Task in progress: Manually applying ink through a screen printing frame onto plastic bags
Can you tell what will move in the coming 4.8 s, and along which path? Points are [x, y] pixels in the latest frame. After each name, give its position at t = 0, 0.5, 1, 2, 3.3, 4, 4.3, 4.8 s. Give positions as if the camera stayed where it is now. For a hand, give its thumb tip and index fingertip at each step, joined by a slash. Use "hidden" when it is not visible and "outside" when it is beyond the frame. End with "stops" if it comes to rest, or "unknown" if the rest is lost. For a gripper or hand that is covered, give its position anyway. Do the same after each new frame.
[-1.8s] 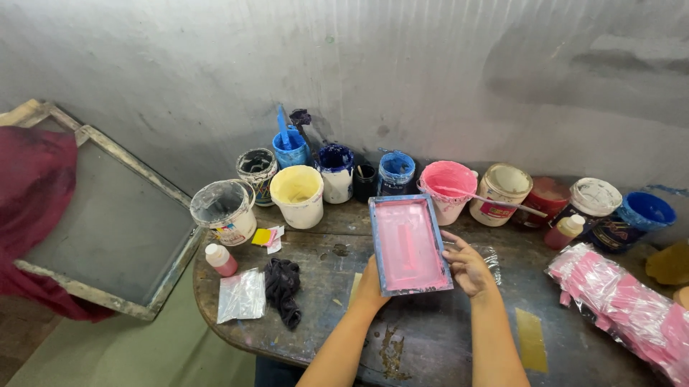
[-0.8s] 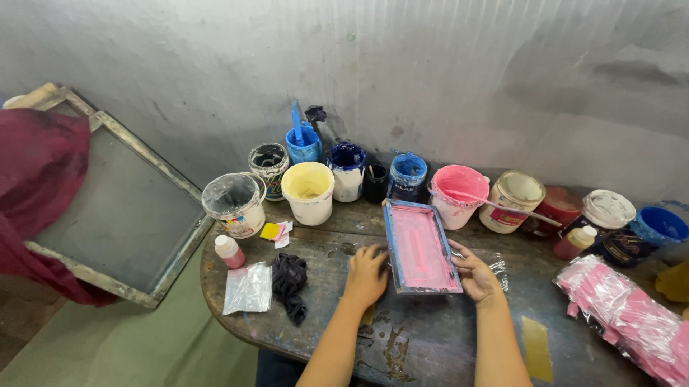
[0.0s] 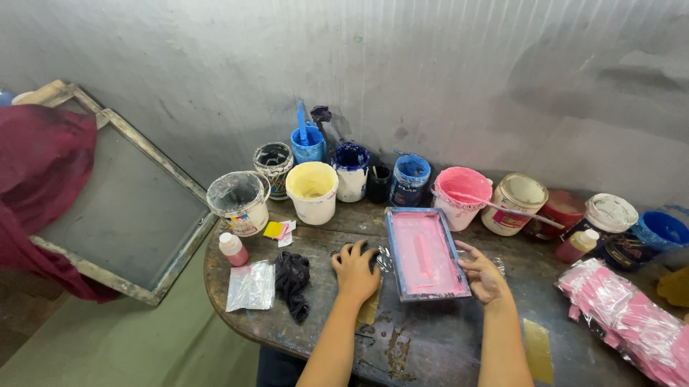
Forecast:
small blue screen printing frame with pink mesh: [426, 254] [425, 256] [413, 256] [383, 252] [389, 257] stops
left hand: [376, 267]/[377, 254] [371, 266]/[372, 254] [372, 253]/[376, 247] [348, 247]/[351, 239] [358, 253]/[358, 243] [326, 248]/[329, 237] [267, 251]/[265, 231] [269, 254]/[258, 234]
right hand: [460, 262]/[457, 243] [460, 263]/[458, 243] [444, 265]/[445, 244] [418, 267]/[416, 247] [418, 270]/[421, 248] [426, 261]/[427, 243] [421, 256]/[413, 249] [299, 241]/[290, 231]

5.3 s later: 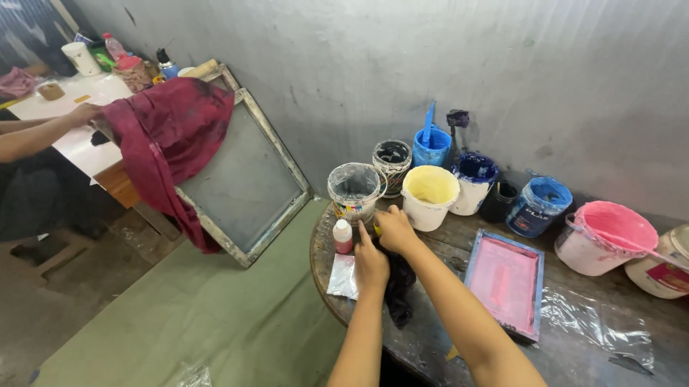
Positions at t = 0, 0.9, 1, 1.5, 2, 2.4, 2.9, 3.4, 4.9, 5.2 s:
small yellow squeegee: [378, 229] [412, 228] [435, 233] [543, 272] [528, 274] [519, 271] [502, 269] [495, 304] [493, 308] [512, 315]
left hand: [370, 251]/[358, 223] [380, 251]/[390, 245] [382, 251]/[389, 243] [399, 243]/[415, 241] [476, 252]/[485, 248] [476, 255]/[484, 251] [479, 255]/[484, 249] [477, 256]/[483, 249] [465, 258]/[482, 243] [467, 259]/[482, 244]
right hand: [383, 233]/[379, 228] [409, 237]/[417, 224] [435, 239]/[443, 224] [537, 272]/[543, 255] [522, 274]/[525, 266] [520, 271]/[518, 269] [508, 273]/[499, 268] [499, 310]/[491, 302] [495, 308]/[487, 308] [524, 314]/[508, 315]

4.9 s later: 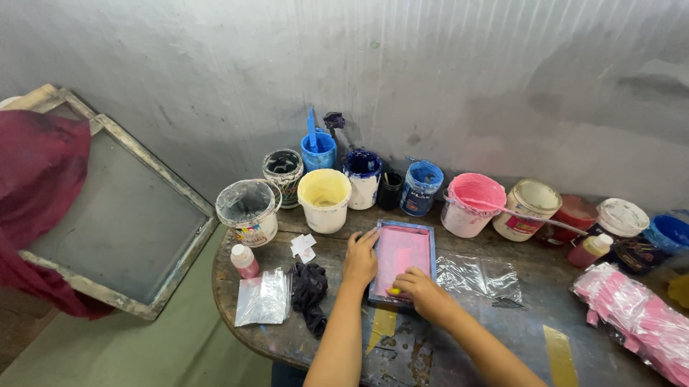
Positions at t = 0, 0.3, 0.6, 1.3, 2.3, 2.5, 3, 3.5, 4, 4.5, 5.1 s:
small yellow squeegee: [395, 290] [412, 291] [411, 239] [402, 288] [417, 267] [417, 285] [406, 251] [401, 287] [418, 235] [408, 254] [408, 271]
left hand: [367, 249]/[379, 232] [368, 250]/[380, 232] [375, 246]/[379, 233] [379, 246]/[379, 233] [378, 247]/[381, 235] [379, 246]/[381, 235] [379, 246]/[382, 235] [378, 247]/[382, 236] [392, 277]/[382, 248] [398, 305]/[375, 261] [401, 305]/[378, 264]
right hand: [400, 289]/[393, 291] [424, 287]/[411, 291] [419, 242]/[408, 244] [417, 290]/[401, 289] [428, 270]/[420, 267] [427, 290]/[419, 286] [409, 256]/[405, 253] [410, 291]/[400, 288] [421, 239]/[417, 238] [413, 259]/[408, 256] [413, 280]/[405, 278]

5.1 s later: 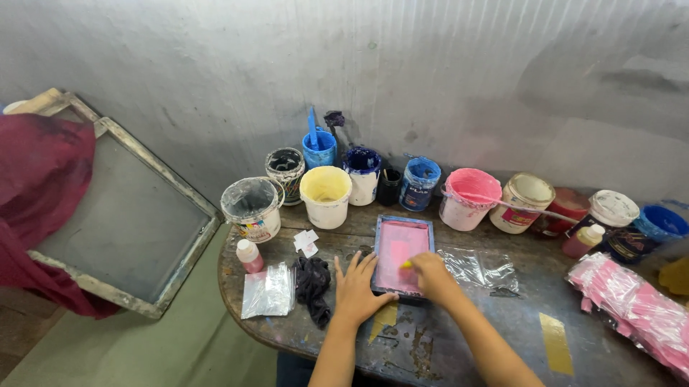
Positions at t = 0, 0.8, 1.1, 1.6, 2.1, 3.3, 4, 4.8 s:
small yellow squeegee: [407, 264] [397, 279] [400, 263] [392, 235] [392, 281] [393, 281] [409, 233] [412, 265]
right hand: [411, 273]/[404, 271] [410, 287]/[398, 280] [392, 273]/[394, 269] [403, 242]/[388, 237] [400, 289]/[392, 285] [394, 285]/[393, 282] [410, 239]/[402, 237] [431, 272]/[407, 271]

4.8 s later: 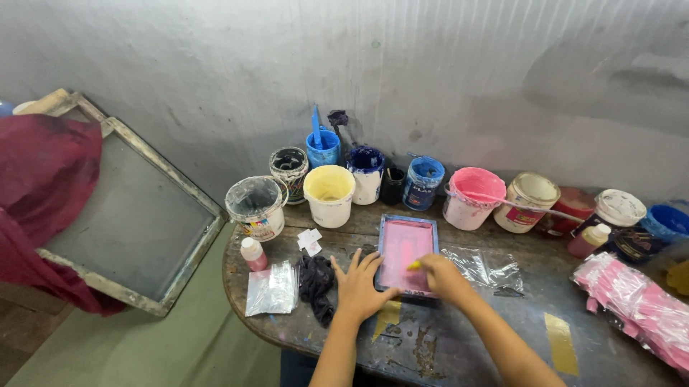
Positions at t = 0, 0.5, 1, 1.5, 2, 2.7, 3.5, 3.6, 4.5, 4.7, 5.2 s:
small yellow squeegee: [415, 266] [416, 230] [413, 280] [419, 227] [418, 267] [397, 270] [406, 281] [409, 270] [413, 284] [414, 261] [403, 252]
left hand: [400, 289]/[382, 259] [383, 254]/[381, 250] stops
right hand: [433, 272]/[410, 272] [423, 234]/[414, 231] [422, 283]/[413, 281] [428, 231]/[421, 230] [429, 273]/[420, 269] [400, 271]/[399, 271] [414, 283]/[406, 281] [413, 274]/[407, 276] [429, 289]/[416, 288] [423, 264]/[412, 264] [410, 256]/[401, 252]

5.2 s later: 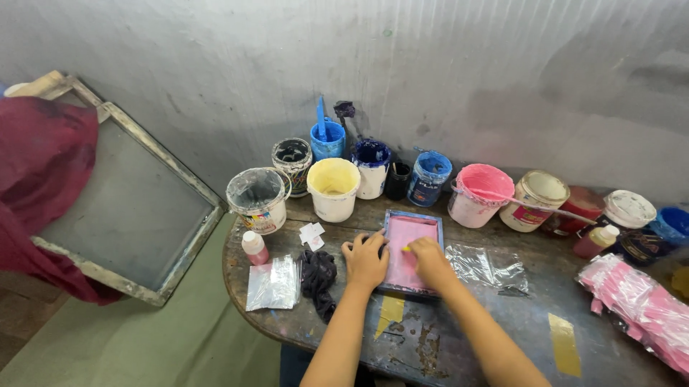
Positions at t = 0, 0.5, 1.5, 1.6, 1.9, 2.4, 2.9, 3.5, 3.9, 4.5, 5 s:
small yellow squeegee: [407, 248] [406, 251] [403, 278] [406, 268] [411, 231] [409, 279] [426, 246] [422, 267] [428, 271] [406, 250] [418, 265]
left hand: [387, 247]/[387, 245] [380, 248]/[386, 245] [380, 249]/[389, 239] [381, 248]/[390, 239] [385, 248]/[389, 243] [388, 249]/[388, 243] [389, 248]/[388, 244] [388, 248]/[388, 243] [388, 248]/[389, 241] [395, 292]/[385, 268] [399, 292]/[383, 267]
right hand: [414, 252]/[405, 249] [413, 258]/[404, 256] [412, 279]/[402, 280] [413, 271]/[403, 271] [418, 232]/[409, 229] [421, 283]/[409, 278] [431, 252]/[423, 251] [431, 268]/[420, 269] [433, 272]/[421, 272] [415, 255]/[404, 246] [429, 273]/[418, 274]

